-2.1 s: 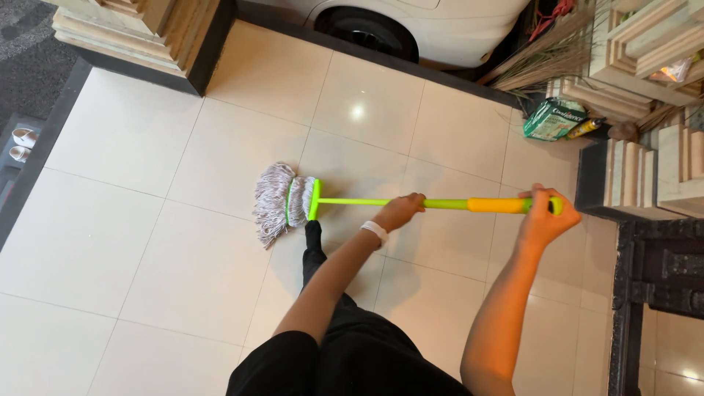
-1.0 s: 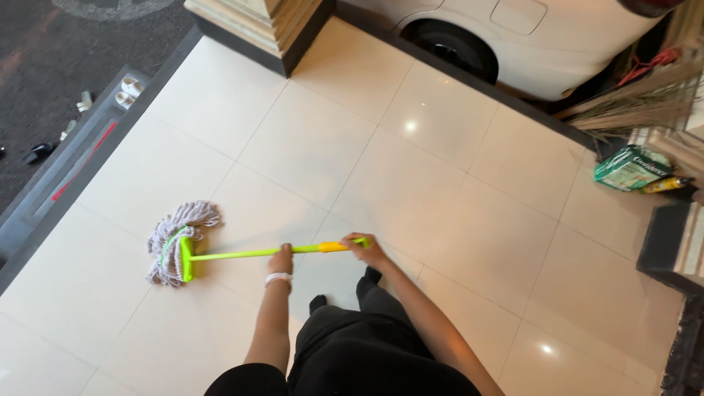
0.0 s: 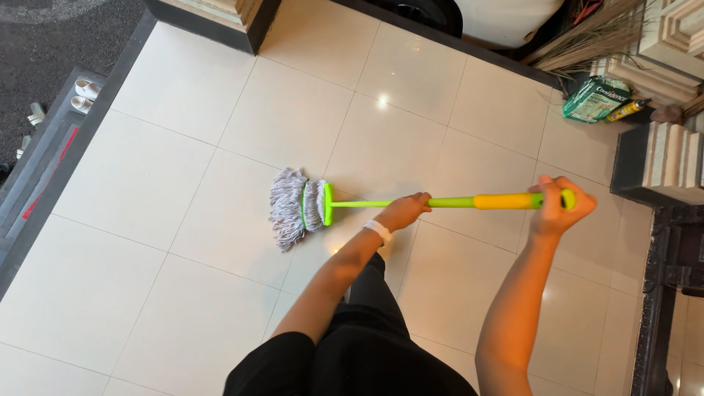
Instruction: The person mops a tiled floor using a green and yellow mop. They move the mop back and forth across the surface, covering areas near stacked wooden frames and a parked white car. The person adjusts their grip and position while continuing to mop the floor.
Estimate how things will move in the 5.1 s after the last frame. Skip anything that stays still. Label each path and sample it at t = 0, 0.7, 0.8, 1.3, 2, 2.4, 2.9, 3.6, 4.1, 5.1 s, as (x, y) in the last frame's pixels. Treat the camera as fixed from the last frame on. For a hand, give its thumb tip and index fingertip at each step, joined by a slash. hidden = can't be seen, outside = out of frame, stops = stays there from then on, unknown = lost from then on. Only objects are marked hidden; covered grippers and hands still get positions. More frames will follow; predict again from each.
green and yellow string mop: (376, 204) (271, 256) (241, 274) (240, 294) (361, 321) (319, 338) (181, 394) outside outside outside
left hand: (430, 210)/(427, 203) (313, 242)/(311, 232) (289, 257)/(285, 248) (301, 277)/(295, 270) (420, 311)/(414, 305) (369, 321)/(376, 317) (242, 361)/(240, 352) (244, 387)/(238, 379) (318, 384)/(310, 371) outside
right hand: (545, 177)/(535, 192) (384, 209)/(385, 211) (350, 230)/(346, 235) (367, 264)/(363, 267) (541, 361)/(526, 356) (487, 345)/(485, 353) (301, 366)/(294, 375) outside outside outside

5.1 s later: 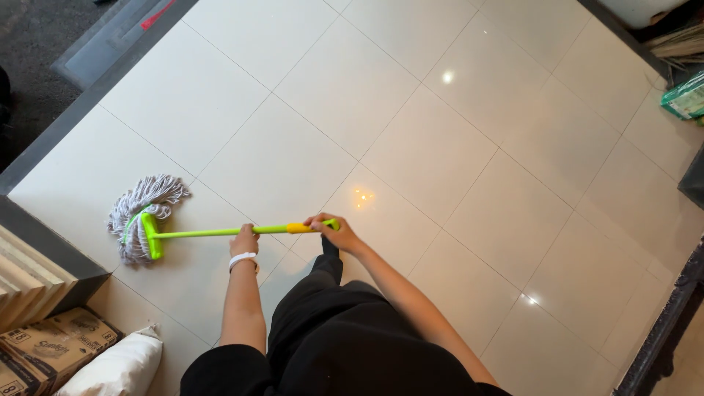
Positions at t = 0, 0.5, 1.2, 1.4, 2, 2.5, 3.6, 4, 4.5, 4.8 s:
green and yellow string mop: (215, 232) (264, 248) (347, 301) (324, 305) (162, 342) (174, 361) outside (174, 383) (245, 353) (297, 335)
left hand: (261, 232)/(253, 223) (324, 249)/(324, 237) (408, 302)/(397, 296) (390, 305)/(382, 295) (220, 314)/(222, 304) (240, 329)/(249, 319) (222, 359)/(220, 350) (242, 341)/(238, 333) (304, 316)/(299, 302) (342, 295)/(347, 280)
right hand: (309, 224)/(308, 226) (412, 249)/(398, 265) (540, 376)/(520, 389) (515, 355)/(496, 366) (258, 345)/(254, 365) outside outside (277, 388)/outside (363, 354)/(360, 375) (420, 335)/(414, 354)

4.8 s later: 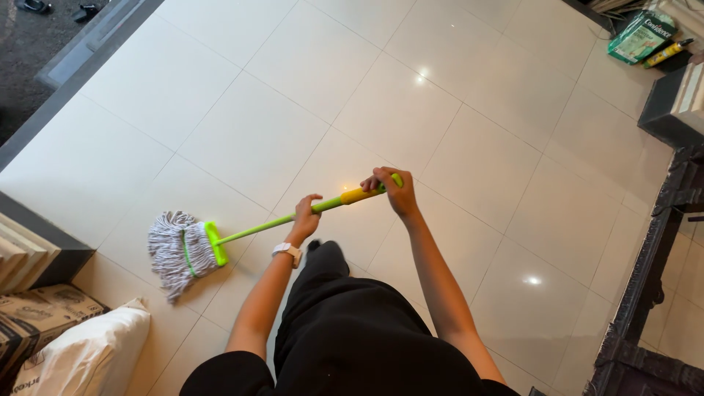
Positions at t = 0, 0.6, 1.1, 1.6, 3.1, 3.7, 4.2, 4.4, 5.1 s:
green and yellow string mop: (271, 224) (324, 132) (365, 18) outside outside outside outside outside outside
left hand: (319, 213)/(322, 198) (366, 140)/(367, 122) (396, 45)/(394, 17) outside outside outside outside outside outside
right hand: (371, 169)/(369, 191) (431, 56)/(429, 78) outside outside outside outside outside outside outside

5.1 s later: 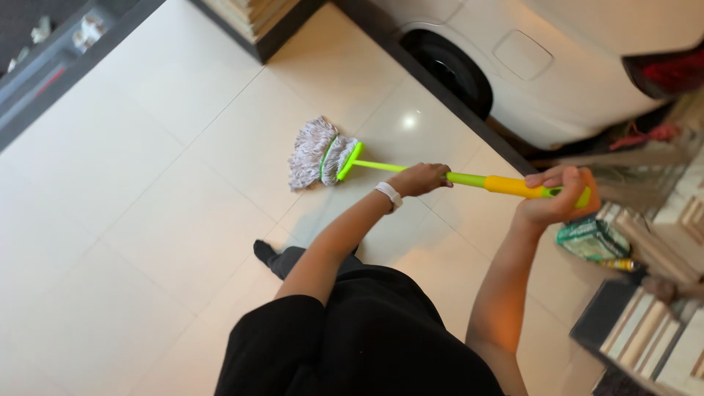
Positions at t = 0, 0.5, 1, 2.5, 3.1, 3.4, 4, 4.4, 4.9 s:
green and yellow string mop: (394, 168) (415, 184) (343, 141) (452, 121) (493, 140) (603, 190) (625, 203) (559, 163) (511, 131)
left hand: (453, 185)/(446, 180) (465, 213)/(462, 204) (376, 165)/(381, 155) (466, 159)/(474, 152) (496, 178)/(503, 171) (597, 227)/(606, 224) (615, 239)/(621, 240) (552, 198)/(557, 194) (496, 167)/(498, 159)
right hand: (571, 172)/(551, 190) (603, 230)/(589, 239) (466, 161)/(451, 169) (602, 171)/(593, 177) (656, 189)/(634, 201) outside outside outside/(688, 251) (623, 188)/(613, 194)

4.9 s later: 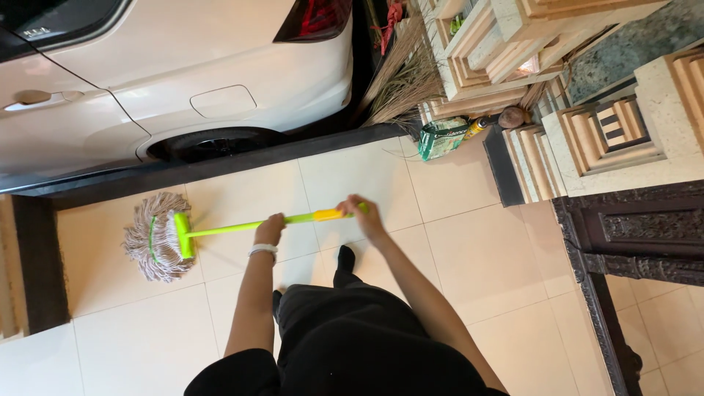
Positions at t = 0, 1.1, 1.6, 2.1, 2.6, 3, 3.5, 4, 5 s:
green and yellow string mop: (240, 227) (352, 198) (264, 191) (281, 160) (373, 123) (350, 135) (253, 157) (298, 160) (374, 145)
left hand: (289, 223)/(284, 215) (403, 206)/(400, 201) (314, 196)/(311, 191) (333, 167)/(331, 161) (421, 138)/(423, 133) (401, 141)/(399, 138) (290, 165)/(290, 154) (342, 166)/(343, 162) (418, 146)/(419, 136)
right hand: (345, 197)/(344, 211) (539, 180)/(513, 197) (394, 149)/(382, 170) (415, 100)/(407, 123) (560, 54)/(534, 78) (532, 74)/(508, 93) (354, 105)/(350, 123) (428, 104)/(425, 122) (502, 98)/(512, 94)

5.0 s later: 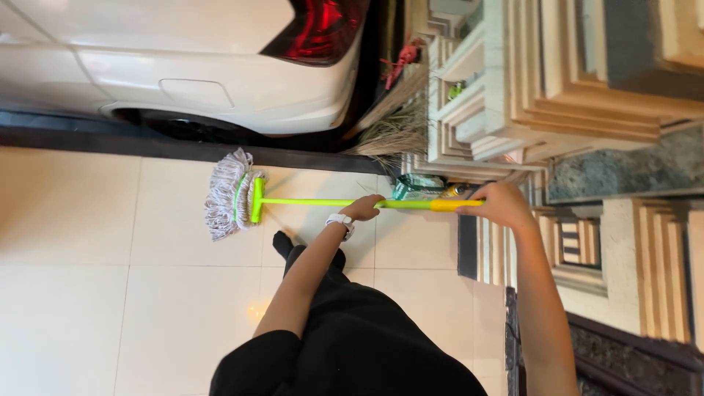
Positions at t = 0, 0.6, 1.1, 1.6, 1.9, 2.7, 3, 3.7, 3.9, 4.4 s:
green and yellow string mop: (328, 202) (173, 196) (42, 217) (5, 219) (55, 207) (276, 220) (325, 209) (226, 210) (157, 221) (35, 244)
left hand: (379, 211)/(384, 199) (254, 195)/(239, 181) (116, 209)/(126, 201) (98, 210)/(110, 201) (158, 187)/(161, 183) (358, 190)/(365, 175) (394, 179)/(389, 171) (305, 181)/(298, 175) (239, 197)/(235, 188) (122, 235)/(105, 225)
right hand: (455, 211)/(469, 207) (266, 192)/(278, 186) (130, 203)/(144, 199) (112, 205)/(126, 200) (166, 188)/(173, 183) (399, 194)/(394, 182) (456, 174)/(449, 161) (337, 175)/(333, 162) (264, 191)/(262, 179) (123, 235)/(124, 223)

